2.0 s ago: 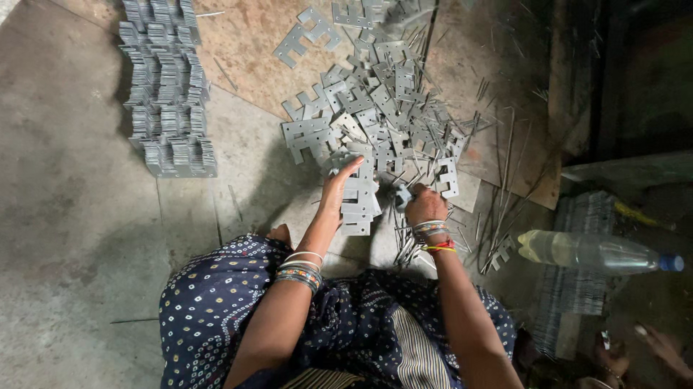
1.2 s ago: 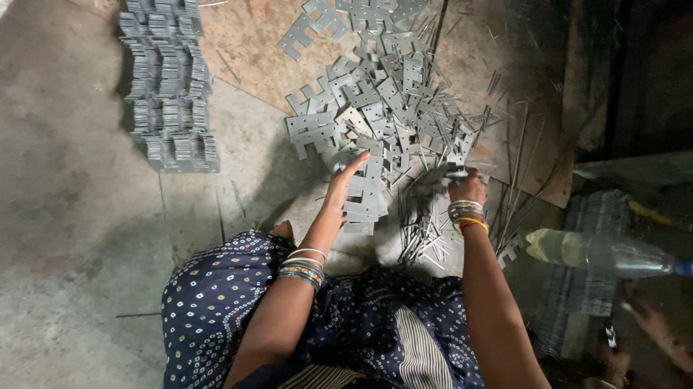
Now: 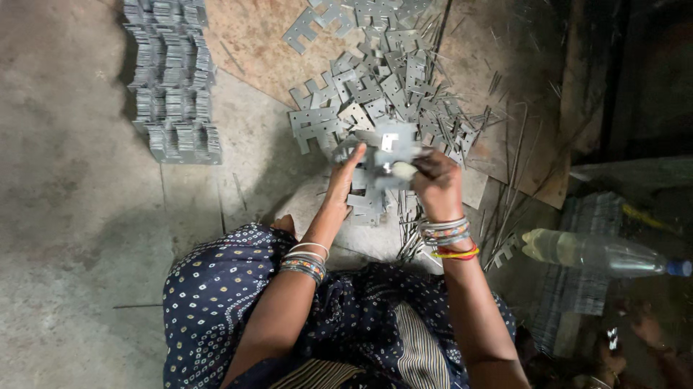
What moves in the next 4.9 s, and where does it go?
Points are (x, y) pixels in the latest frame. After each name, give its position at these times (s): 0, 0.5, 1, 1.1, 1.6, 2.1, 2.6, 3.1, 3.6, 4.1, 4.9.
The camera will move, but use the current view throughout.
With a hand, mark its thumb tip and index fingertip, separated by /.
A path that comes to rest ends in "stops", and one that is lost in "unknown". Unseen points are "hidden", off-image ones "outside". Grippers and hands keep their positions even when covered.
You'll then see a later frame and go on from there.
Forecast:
thick stack of E-shaped metal plates: (366, 186) (365, 179) (366, 172) (363, 166) (355, 170) (357, 175) (380, 204) (372, 208) (374, 204) (358, 201) (360, 199)
left hand: (362, 149)/(357, 143) (361, 149)/(368, 150) (356, 142)/(358, 137) (352, 141)/(361, 139) (348, 145)/(360, 144) (358, 155)/(351, 144) (364, 216)/(374, 175) (359, 223)/(369, 194) (364, 224)/(373, 181) (344, 165)/(328, 156) (331, 155)/(345, 155)
right hand: (410, 172)/(410, 155) (390, 168)/(402, 158) (433, 166)/(426, 150) (421, 163)/(417, 147) (366, 209)/(375, 182) (398, 231)/(401, 217) (372, 229)/(401, 196) (363, 227)/(391, 189) (368, 225)/(400, 190) (365, 223)/(390, 190) (364, 218)/(399, 181)

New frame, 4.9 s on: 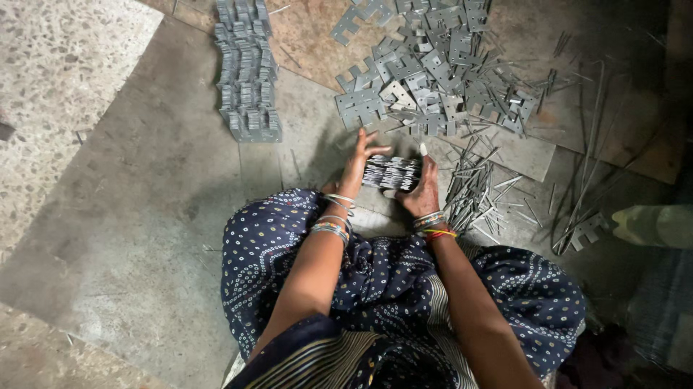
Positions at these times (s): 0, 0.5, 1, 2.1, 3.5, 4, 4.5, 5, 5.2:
thick stack of E-shaped metal plates: (391, 173) (391, 173) (389, 170) (390, 167) (368, 148) (256, 158) (259, 132) hidden hidden
long row of stacked metal plates: (247, 68) (247, 68) (247, 68) (247, 68) (247, 68) (247, 68) (223, 58) (239, 63) (246, 67)
left hand: (359, 133)/(379, 136) (365, 134)/(386, 138) (362, 131)/(382, 129) (371, 130)/(378, 132) (243, 122)/(262, 92) (238, 114)/(253, 85) (221, 102)/(211, 88) (209, 88)/(212, 73) (200, 59)/(210, 48)
right hand: (396, 191)/(425, 150) (385, 192)/(421, 148) (387, 189)/(420, 153) (395, 188)/(403, 148) (364, 158)/(372, 132) (271, 182)/(256, 134) (265, 153)/(273, 96) (280, 101)/(304, 68) (273, 66)/(292, 45)

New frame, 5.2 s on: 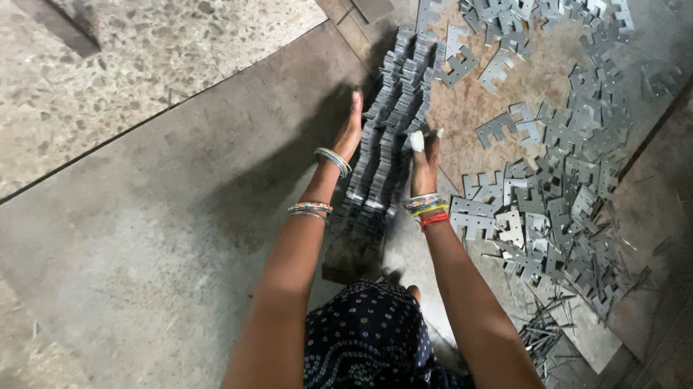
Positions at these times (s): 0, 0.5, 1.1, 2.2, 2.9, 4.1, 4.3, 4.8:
long row of stacked metal plates: (390, 128) (397, 122) (397, 119) (417, 145) stops
left hand: (356, 99)/(360, 89) (369, 63)/(371, 56) (395, 34)/(392, 24) (541, 182)/(542, 170) (537, 213)/(527, 219) (555, 242)/(551, 240) (552, 242)/(549, 238) (555, 245)/(554, 243)
right hand: (415, 140)/(434, 128) (447, 99)/(459, 87) (445, 60)/(443, 49) (533, 344)/(554, 331) (610, 292)/(636, 303) (651, 280)/(689, 308) (616, 240)/(653, 244) (610, 300)/(620, 295)

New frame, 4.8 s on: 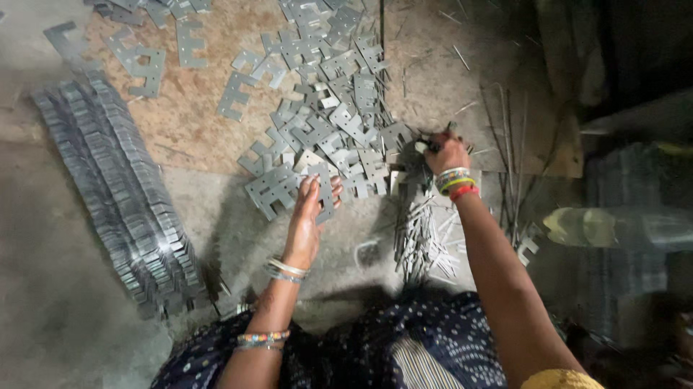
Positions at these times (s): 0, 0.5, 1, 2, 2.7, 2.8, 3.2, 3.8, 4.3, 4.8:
small stack of E-shaped metal plates: (319, 192) (324, 197) (326, 199) (344, 199) (349, 218) (346, 214) (332, 211) (337, 213) (304, 191) (302, 195)
E-shaped metal plate: hidden (392, 142) (392, 142) (392, 142) (392, 142) (392, 142) (392, 142) (392, 142) (384, 143) (373, 184)
left hand: (313, 185)/(323, 174) (319, 185)/(330, 178) (322, 188)/(330, 181) (350, 203)/(348, 184) (339, 190)/(361, 195) (336, 190)/(354, 189) (332, 189)/(338, 184) (331, 190)/(343, 186) (297, 176)/(297, 167) (300, 178)/(296, 167)
right hand: (428, 151)/(432, 139) (441, 207)/(439, 189) (433, 190)/(434, 170) (427, 187)/(422, 172) (416, 207)/(422, 186) (417, 217)/(427, 194) (415, 225)/(419, 197) (405, 162)/(399, 138) (397, 140)/(398, 125) (409, 172)/(404, 161)

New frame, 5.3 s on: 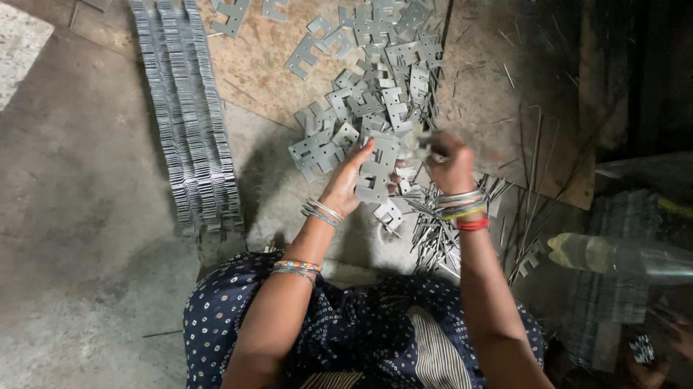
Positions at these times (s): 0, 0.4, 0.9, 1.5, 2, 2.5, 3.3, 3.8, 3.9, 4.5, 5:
small stack of E-shaped metal plates: (375, 170) (348, 147) (340, 148) (341, 152) (341, 152) (340, 155) (348, 153) (356, 156) (362, 164) (345, 158) (360, 173)
E-shaped metal plate: (389, 215) (389, 215) (389, 215) (389, 215) (389, 215) (389, 215) (386, 218) (395, 174) hidden hidden hidden
left hand: (367, 139)/(390, 145) (325, 124)/(343, 120) (333, 122)/(334, 119) (335, 124)/(341, 127) (336, 127)/(339, 128) (343, 132)/(341, 131) (351, 128)/(349, 117) (351, 127)/(347, 126) (344, 128)/(361, 135) (335, 126)/(340, 137) (350, 130)/(370, 146)
right hand: (424, 158)/(419, 140) (375, 178)/(372, 152) (391, 174)/(386, 163) (402, 177)/(409, 162) (401, 160)/(407, 146) (403, 170)/(403, 154) (381, 212)/(398, 191) (418, 175)/(416, 164) (416, 159)/(416, 147) (414, 189)/(409, 169) (387, 156)/(390, 127)

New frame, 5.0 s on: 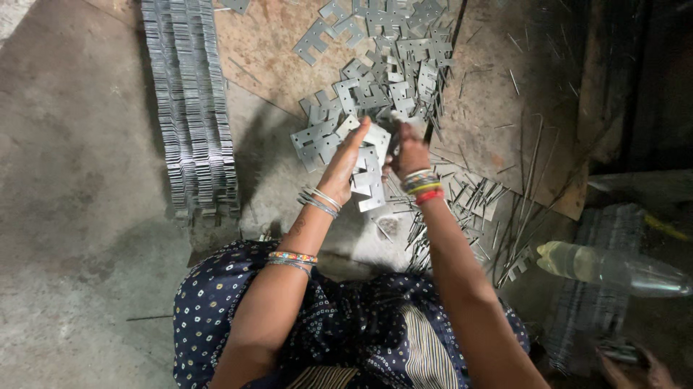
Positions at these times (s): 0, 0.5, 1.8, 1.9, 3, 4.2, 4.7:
small stack of E-shaped metal plates: (368, 164) (344, 142) (356, 156) (354, 151) (350, 143) (358, 148) (350, 142)
E-shaped metal plate: hidden (395, 174) (395, 214) stops
left hand: (363, 119)/(380, 138) (330, 103)/(339, 107) (354, 114)/(356, 119) (355, 113)/(360, 113) (351, 117)/(345, 111) (336, 104)/(357, 110) (315, 102)/(352, 111)
right hand: (391, 150)/(397, 121) (409, 204)/(397, 188) (417, 179)/(409, 160) (422, 173)/(416, 153) (417, 159)/(407, 137) (408, 144)/(406, 129) (390, 161)/(397, 147)

